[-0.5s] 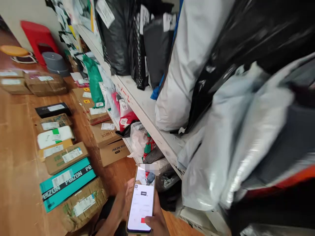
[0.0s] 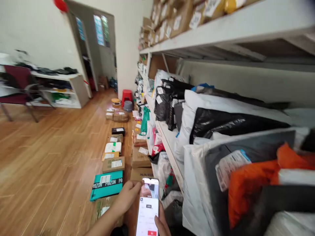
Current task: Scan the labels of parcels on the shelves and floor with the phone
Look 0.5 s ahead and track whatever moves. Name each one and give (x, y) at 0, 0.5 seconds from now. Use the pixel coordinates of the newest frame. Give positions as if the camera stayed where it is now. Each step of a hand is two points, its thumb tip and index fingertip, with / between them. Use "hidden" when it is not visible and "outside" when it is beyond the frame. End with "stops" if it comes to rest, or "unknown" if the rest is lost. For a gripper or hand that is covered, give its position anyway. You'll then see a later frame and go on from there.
smartphone: (148, 208) (104, 209)
left hand: (147, 178)/(139, 191) (86, 183)/(90, 199)
right hand: (158, 214)/(153, 197) (107, 209)/(111, 193)

